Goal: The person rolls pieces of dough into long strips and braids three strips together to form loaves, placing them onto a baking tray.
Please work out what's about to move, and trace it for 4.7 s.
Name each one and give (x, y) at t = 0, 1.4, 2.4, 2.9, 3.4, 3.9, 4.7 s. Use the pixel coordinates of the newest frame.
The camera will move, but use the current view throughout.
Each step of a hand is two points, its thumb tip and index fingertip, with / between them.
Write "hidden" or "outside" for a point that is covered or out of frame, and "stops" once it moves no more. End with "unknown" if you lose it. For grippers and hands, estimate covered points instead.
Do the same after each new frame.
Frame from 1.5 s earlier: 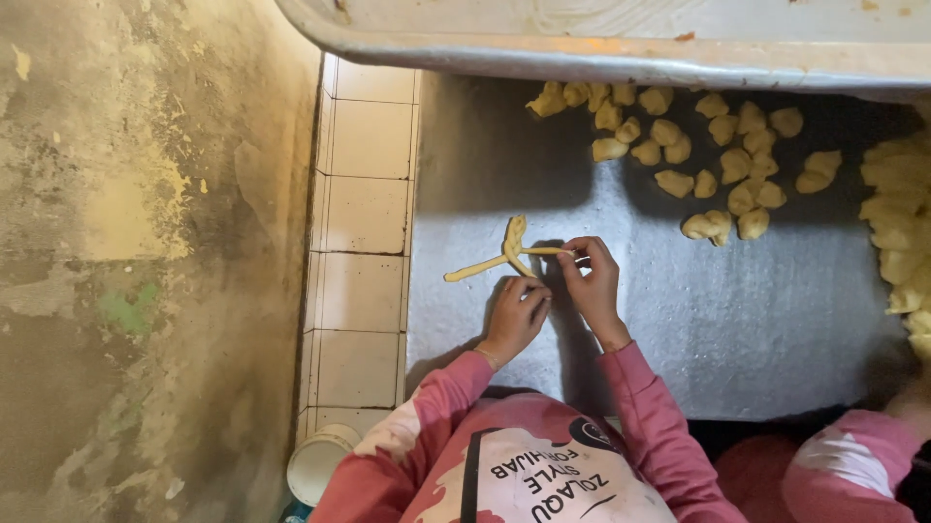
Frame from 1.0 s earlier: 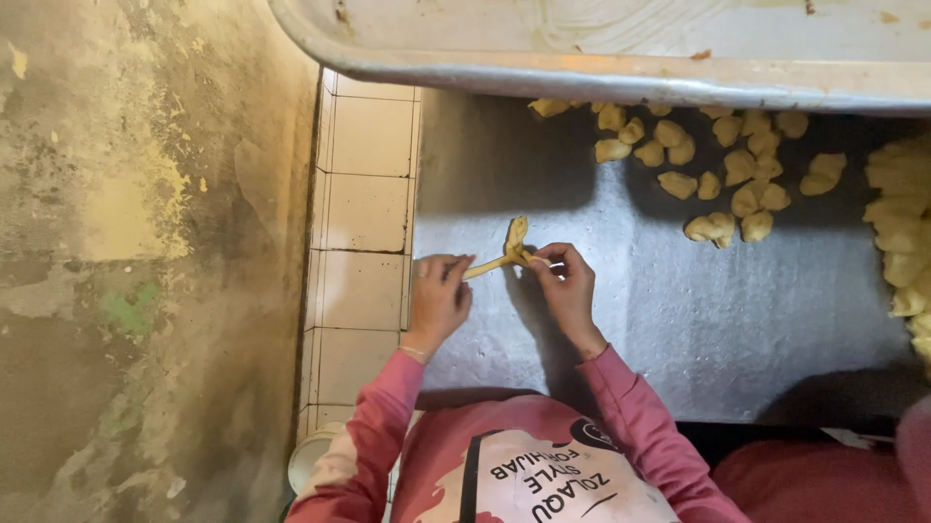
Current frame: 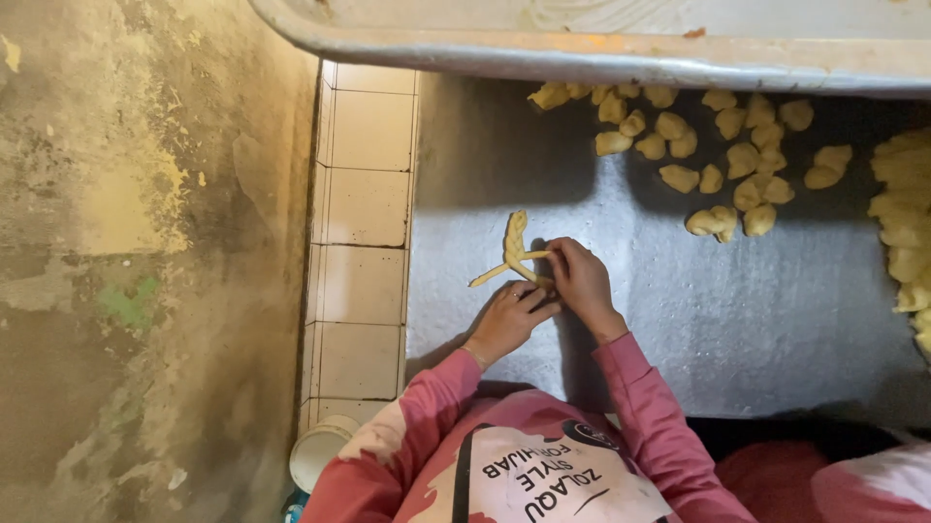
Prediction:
braided dough loaf: (514, 247) (511, 252) (511, 255) (509, 260) (508, 262) (509, 257) (517, 268)
left hand: (545, 305)/(556, 305) (534, 329)/(529, 323) (513, 301)/(515, 297) (518, 335)/(511, 321) (483, 296)/(479, 292) (510, 302)/(508, 293) (495, 331)/(502, 311)
right hand: (547, 257)/(548, 253) (516, 277)/(527, 265) (522, 311)/(529, 295) (509, 291)/(503, 287) (513, 317)/(497, 297) (516, 318)/(517, 309) (519, 316)/(509, 305)

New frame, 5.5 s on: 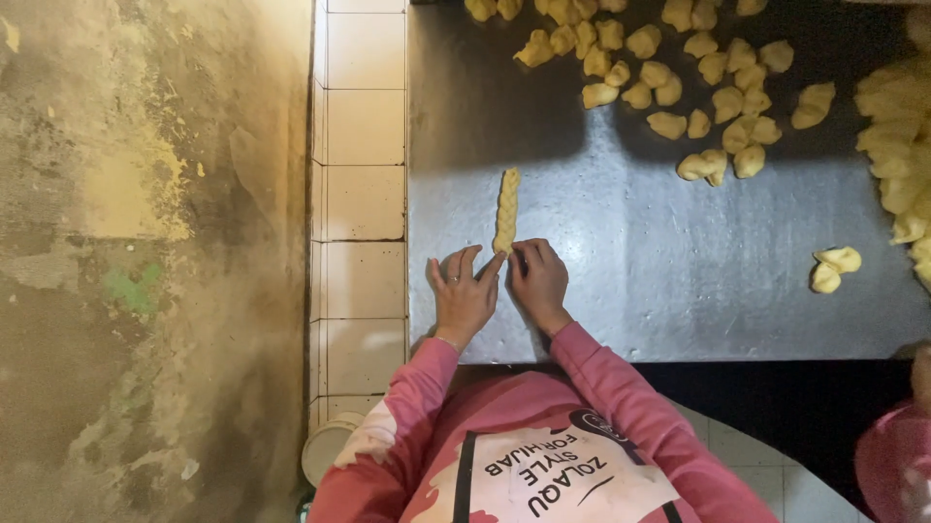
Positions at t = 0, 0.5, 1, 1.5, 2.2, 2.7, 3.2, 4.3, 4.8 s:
braided dough loaf: (506, 212) (506, 212) (509, 211) (502, 218) hidden outside outside outside outside
left hand: (491, 275)/(503, 257) (487, 281)/(500, 276) (486, 189)/(504, 174) (499, 199)/(492, 187) unknown
right hand: (511, 254)/(514, 250) (519, 277)/(503, 257) (524, 268)/(506, 255) (494, 246)/(513, 242) outside outside outside outside outside

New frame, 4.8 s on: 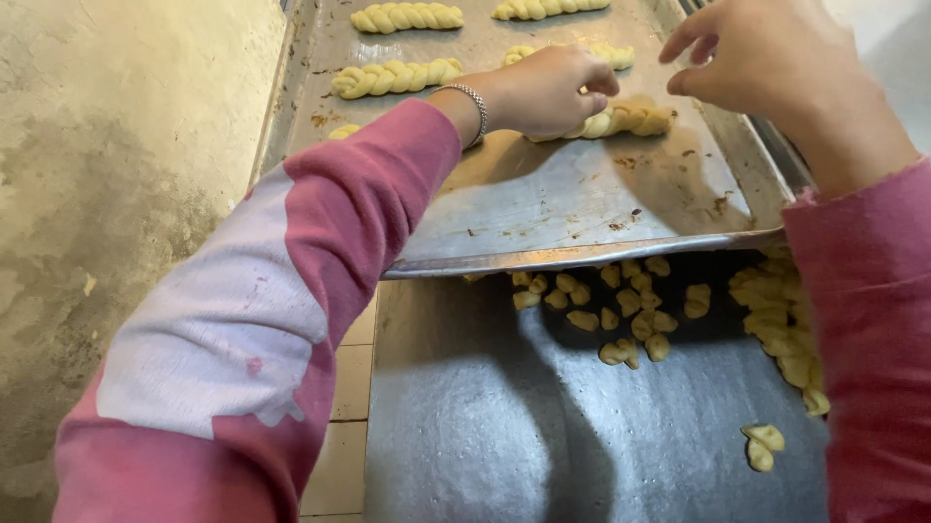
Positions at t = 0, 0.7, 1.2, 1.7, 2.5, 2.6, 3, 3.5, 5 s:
dough piece / strip: (611, 353) (611, 353) (611, 353) (611, 353) (674, 393) (521, 454) (518, 472) (514, 492) (505, 439)
left hand: (606, 100)/(614, 96) outside (216, 73)/(261, 87) (403, 354)/(364, 350) (402, 351)/(373, 346) (402, 349)/(374, 344) (402, 353)/(375, 348) (399, 357)/(375, 349) (487, 454)/(486, 425)
right hand: (664, 91)/(660, 60) (771, 414)/(746, 423) (536, 415)/(536, 415) (581, 391)/(572, 389) (653, 403)/(674, 392) (544, 445)/(567, 410) (452, 496)/(473, 438) (457, 520)/(474, 457) (525, 451)/(519, 423)

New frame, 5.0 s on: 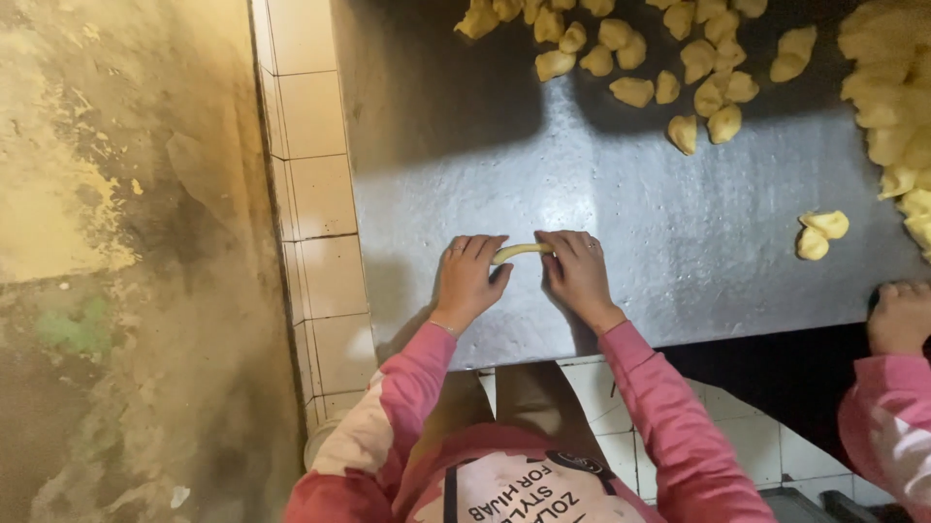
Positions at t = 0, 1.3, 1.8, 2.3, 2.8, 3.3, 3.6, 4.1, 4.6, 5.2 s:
dough piece / strip: (522, 248) (529, 272) (530, 263) (504, 247) (434, 214) (441, 224) (440, 220) (434, 216) (448, 210) (448, 210)
dough piece / strip: (682, 134) (682, 134) (682, 134) (682, 134) (682, 134) (682, 134) (682, 134) (682, 134) (682, 134) (574, 226)
left hand: (503, 267)/(501, 235) (506, 263)/(503, 225) (482, 281)/(488, 250) (446, 280)/(454, 280) (420, 298)/(417, 286) (421, 314)/(423, 311) (422, 315)/(425, 310) (456, 343)/(426, 298) (449, 300)/(427, 287) (423, 299)/(419, 301)
right hand: (544, 260)/(538, 230) (549, 283)/(548, 249) (580, 273)/(573, 243) (567, 215)/(563, 210) (464, 139)/(452, 130) (458, 145)/(457, 112) (459, 135)/(460, 109) (603, 230)/(601, 224) (684, 160)/(702, 143) (567, 257)/(568, 209)

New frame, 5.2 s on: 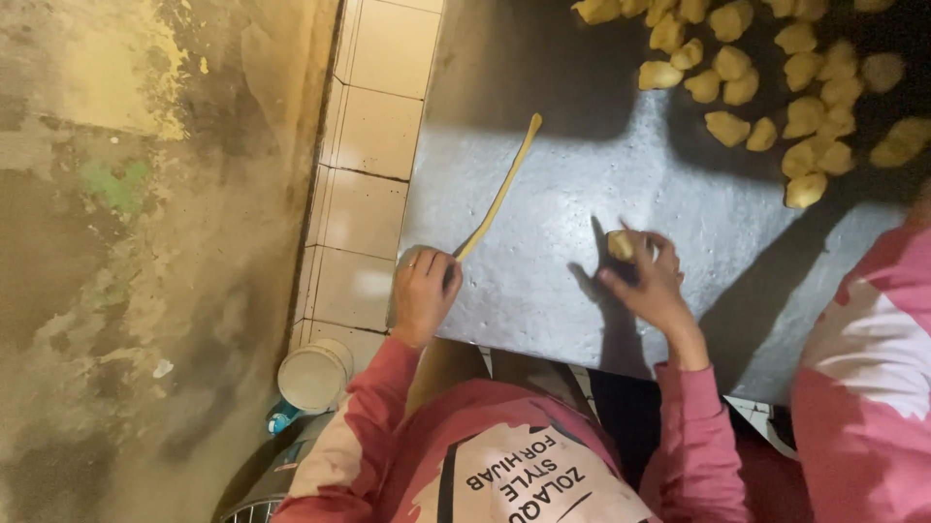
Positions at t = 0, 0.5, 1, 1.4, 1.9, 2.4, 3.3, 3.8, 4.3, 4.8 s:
dough piece / strip: (621, 244) (611, 293) (613, 247) (611, 265) (592, 263) (585, 287) (592, 279) (582, 239) (544, 210) (549, 219)
left hand: (454, 266)/(451, 267) (459, 293)/(461, 286) (470, 317)/(478, 284) (540, 279)/(557, 258) (553, 259)/(561, 253) (596, 300)/(605, 251) (549, 255)/(563, 216) (550, 194)/(550, 193) (542, 121)/(546, 114) (545, 144)/(548, 123)
right hand: (606, 272)/(624, 226) (544, 278)/(585, 228) (563, 230)/(608, 175) (585, 272)/(604, 223) (620, 288)/(629, 269) (570, 279)/(595, 246) (633, 298)/(670, 267) (611, 297)/(622, 298) (540, 277)/(549, 277) (565, 311)/(560, 289)

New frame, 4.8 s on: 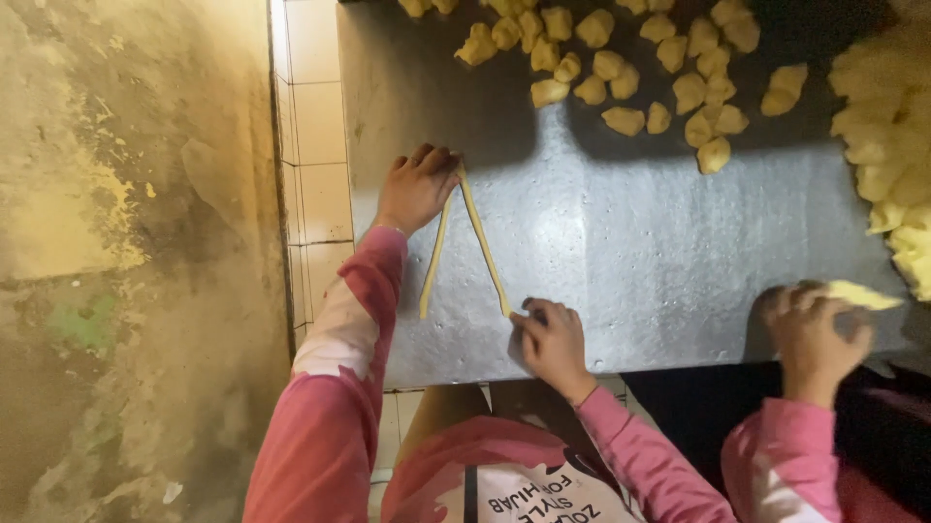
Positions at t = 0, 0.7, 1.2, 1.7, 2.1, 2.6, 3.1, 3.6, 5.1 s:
dough piece / strip: hidden (641, 205) (577, 277) (579, 322) (579, 313) (580, 292) (584, 261) (572, 253) (586, 252)
left hand: (460, 175)/(458, 155) (402, 229)/(377, 204) (403, 229)/(386, 208) (403, 227)/(389, 209) (413, 233)/(393, 213) (412, 234)/(396, 214) (562, 277)/(569, 252) (545, 262)/(562, 238) (525, 219)/(531, 219)
right hand: (526, 322)/(515, 303) (656, 208)/(658, 200) (572, 302)/(564, 262) (505, 321)/(530, 270) (512, 331)/(538, 263) (523, 309)/(559, 247) (599, 284)/(610, 252) (626, 281)/(635, 242) (641, 282)/(646, 280)

